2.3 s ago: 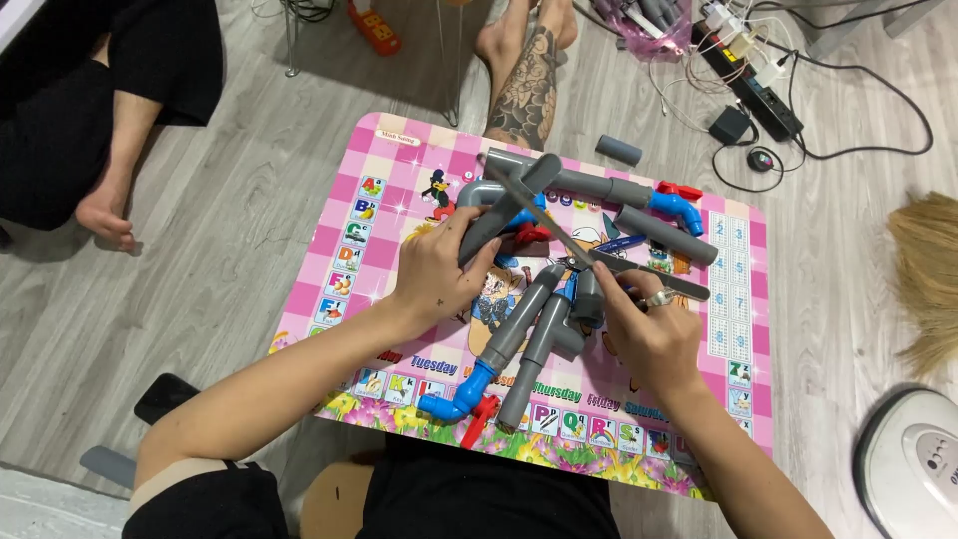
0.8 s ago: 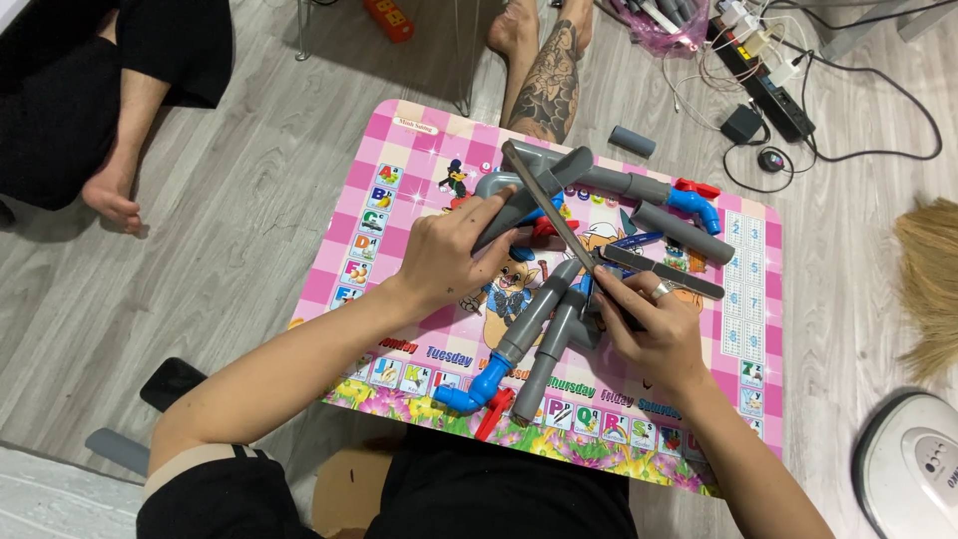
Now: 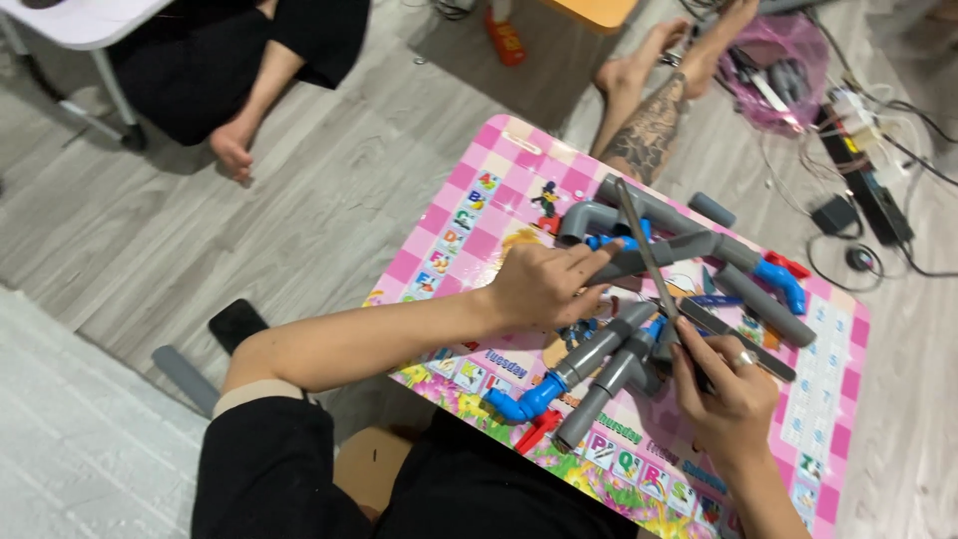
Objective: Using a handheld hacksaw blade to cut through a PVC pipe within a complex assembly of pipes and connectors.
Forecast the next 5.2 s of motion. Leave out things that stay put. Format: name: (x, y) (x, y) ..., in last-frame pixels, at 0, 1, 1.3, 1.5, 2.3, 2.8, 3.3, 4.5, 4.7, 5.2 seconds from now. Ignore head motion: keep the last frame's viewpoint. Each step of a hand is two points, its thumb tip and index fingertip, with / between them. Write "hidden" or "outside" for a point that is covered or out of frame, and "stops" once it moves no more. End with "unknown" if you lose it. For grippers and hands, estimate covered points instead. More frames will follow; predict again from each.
gray PVC pipe with angled tip: (647, 258) (637, 267) (631, 248) (654, 277) (650, 244) (638, 242) (628, 232) (655, 280) (659, 280) (664, 298)
left hand: (604, 283)/(617, 235) (599, 293)/(611, 251) (597, 274)/(601, 237) (609, 300)/(623, 261) (621, 272)/(623, 237) (612, 272)/(612, 236) (603, 260)/(605, 221) (623, 308)/(620, 285) (634, 311)/(629, 292) (626, 317)/(625, 301)

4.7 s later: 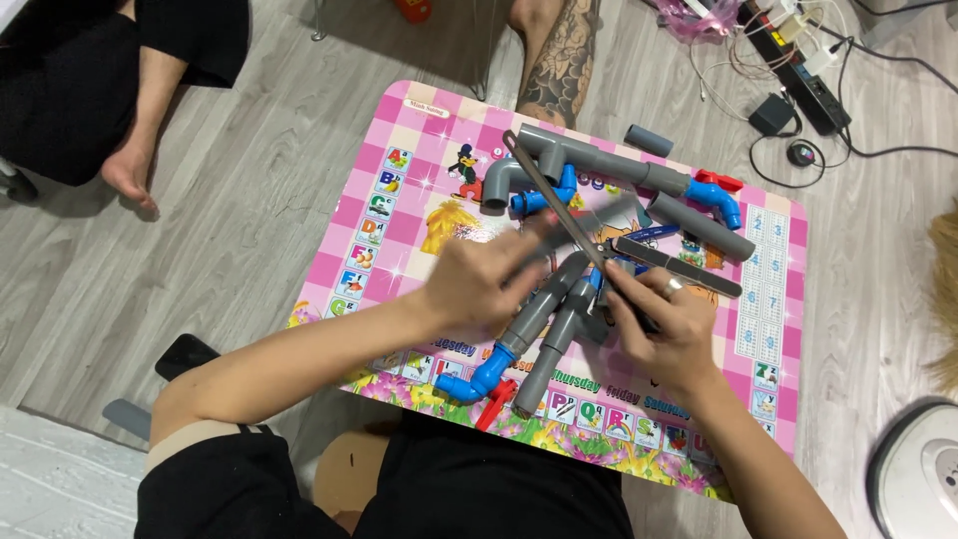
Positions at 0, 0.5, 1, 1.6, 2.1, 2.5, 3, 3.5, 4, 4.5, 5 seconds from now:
hacksaw blade with black handle: (576, 231) (575, 230) (577, 232) (578, 238) (576, 231) (593, 239) (579, 223) (575, 218) (579, 213) (595, 216) (595, 217)
gray PVC pipe with angled tip: (576, 231) (567, 251) (553, 255) (549, 266) (529, 264) (559, 236) (585, 214) (592, 203) (584, 203) (563, 230) (566, 261)
left hand: (557, 269)/(550, 249) (551, 276)/(550, 259) (547, 278)/(547, 256) (544, 288)/(553, 242) (537, 276)/(547, 229) (542, 258)/(577, 210) (545, 251)/(569, 201) (536, 243)/(557, 194) (535, 242)/(556, 193) (536, 254)/(545, 193) (533, 235)/(523, 235)
right hand: (611, 290)/(604, 266) (607, 290)/(604, 265) (609, 295)/(603, 267) (608, 303)/(606, 270) (608, 300)/(606, 261) (613, 291)/(609, 265) (613, 289)/(610, 259) (621, 283)/(620, 252) (635, 274)/(627, 254) (647, 271)/(644, 251) (648, 270)/(646, 249)

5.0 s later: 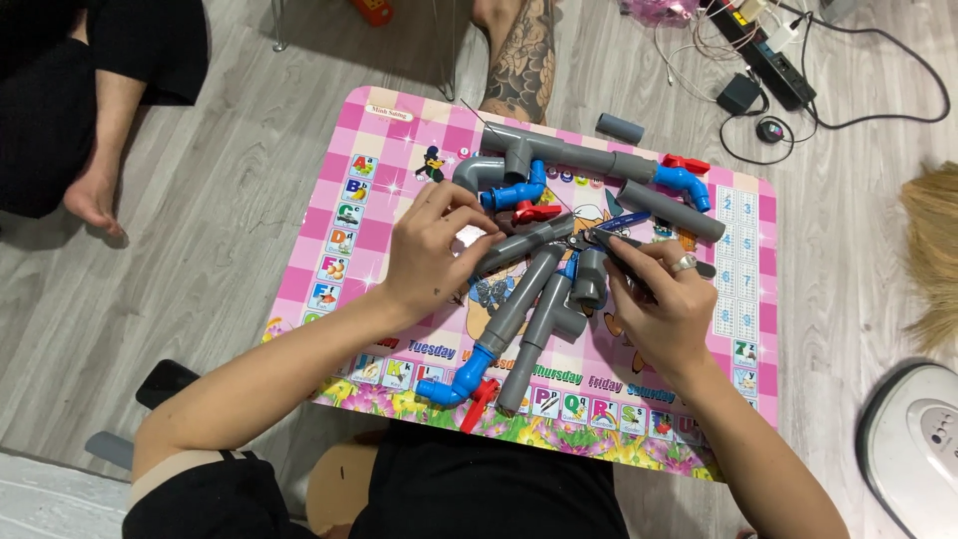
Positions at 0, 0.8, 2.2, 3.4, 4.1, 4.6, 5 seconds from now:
hacksaw blade with black handle: (560, 210) (555, 204) (543, 253) (566, 220) (563, 219) stops
left hand: (501, 232)/(491, 233) (500, 233)/(509, 222) (519, 226)/(506, 233) (463, 193)/(463, 195) (482, 217)/(477, 212) stops
right hand: (616, 259)/(611, 237) (598, 268)/(607, 231) (618, 284)/(592, 276) (639, 262)/(616, 255) (634, 263)/(614, 253) (631, 264)/(611, 255) (626, 265)/(609, 255)

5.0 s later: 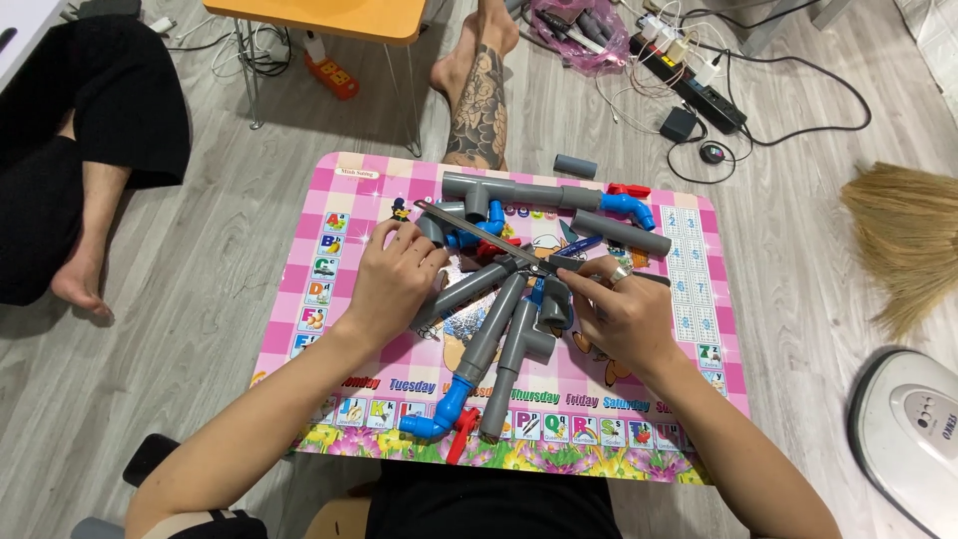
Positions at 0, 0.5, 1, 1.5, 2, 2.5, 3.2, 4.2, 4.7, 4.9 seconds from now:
hacksaw blade with black handle: (513, 250) (519, 240) (518, 240) (515, 238) (525, 245) (524, 222) (524, 222) (526, 222) (524, 224) (511, 233)
left hand: (448, 256)/(444, 251) (443, 253)/(442, 248) (441, 248)/(441, 245) (444, 248)/(446, 245) (443, 254)/(445, 248) (438, 255)/(449, 246) (449, 251)/(451, 250) (453, 247)/(446, 219) (451, 241)/(442, 209) (450, 245)/(460, 216)
right hand: (581, 283)/(564, 276) (585, 277)/(567, 270) (583, 276)/(569, 271) (582, 276)/(565, 268) (577, 274)/(566, 259) (573, 276)/(566, 253) (573, 273)/(560, 254) (567, 279)/(561, 252) (566, 279)/(559, 255) (553, 289)/(548, 262)

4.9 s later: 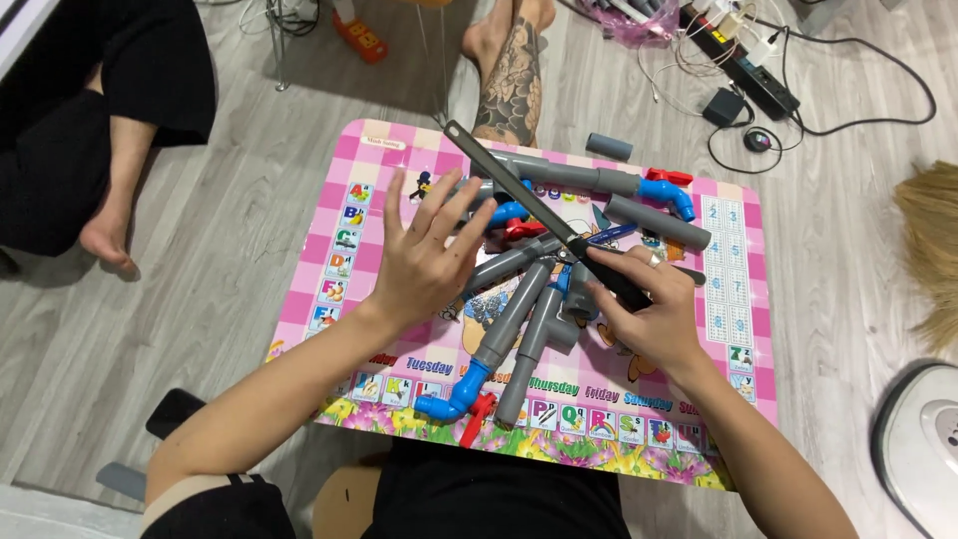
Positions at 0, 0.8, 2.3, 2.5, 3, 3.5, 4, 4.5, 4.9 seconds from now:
hacksaw blade with black handle: (548, 217) (506, 270) (553, 275) (579, 261) (620, 233) stops
left hand: (482, 227)/(495, 197) (505, 260)/(510, 277) (510, 255)/(510, 270) (501, 241)/(501, 251) (482, 230)/(486, 231) (475, 233)/(479, 232) (479, 236)/(486, 233) (480, 236)/(497, 226) (481, 230)/(497, 228)
right hand: (588, 280)/(586, 251) (569, 315)/(556, 284) (613, 290)/(580, 274) (640, 274)/(609, 260) (664, 248)/(645, 234) (662, 253)/(646, 235) (660, 252)/(642, 237) stops

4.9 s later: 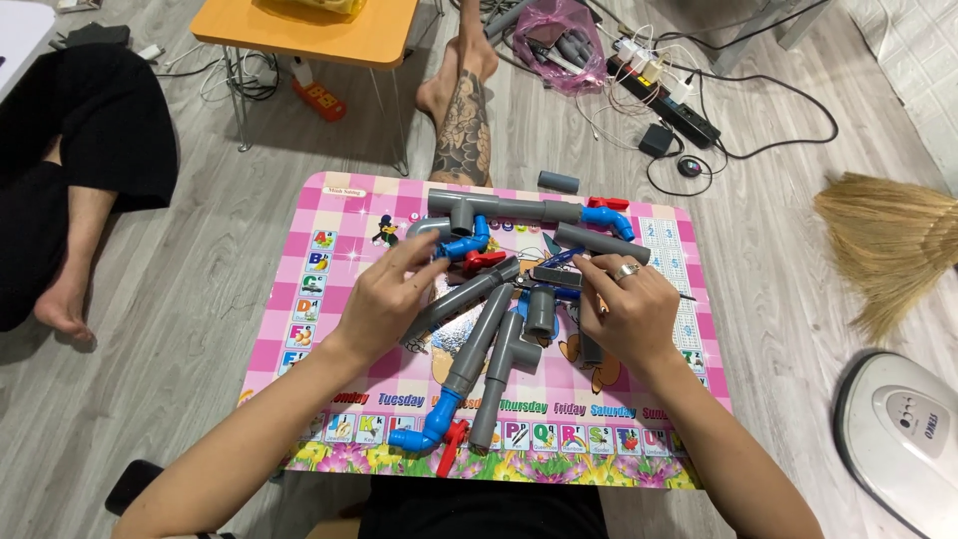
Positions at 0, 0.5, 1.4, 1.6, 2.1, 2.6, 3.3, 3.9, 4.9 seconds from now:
hacksaw blade with black handle: (558, 259) (556, 258) (552, 261) (554, 262) (555, 261) (551, 266) (551, 266) (550, 266) (510, 264)
gray PVC pipe with angled tip: (461, 296) (461, 296) (461, 296) (461, 296) (461, 296) (465, 295) (464, 295) (464, 295) (445, 237)
left hand: (433, 262)/(447, 259) (437, 263)/(450, 254) (444, 272)/(456, 257) (447, 270)/(457, 261) (439, 267)/(456, 251) (464, 309)/(457, 288) (461, 306)/(455, 291) (459, 306)/(455, 289) (436, 272)/(428, 237)
right hand: (595, 272)/(575, 259) (594, 273)/(574, 263) (584, 277)/(568, 264) (584, 279)/(569, 263) (585, 278)/(568, 262) (578, 279)/(567, 268) (576, 279)/(565, 270) (574, 279)/(565, 270) (549, 296)/(548, 277)

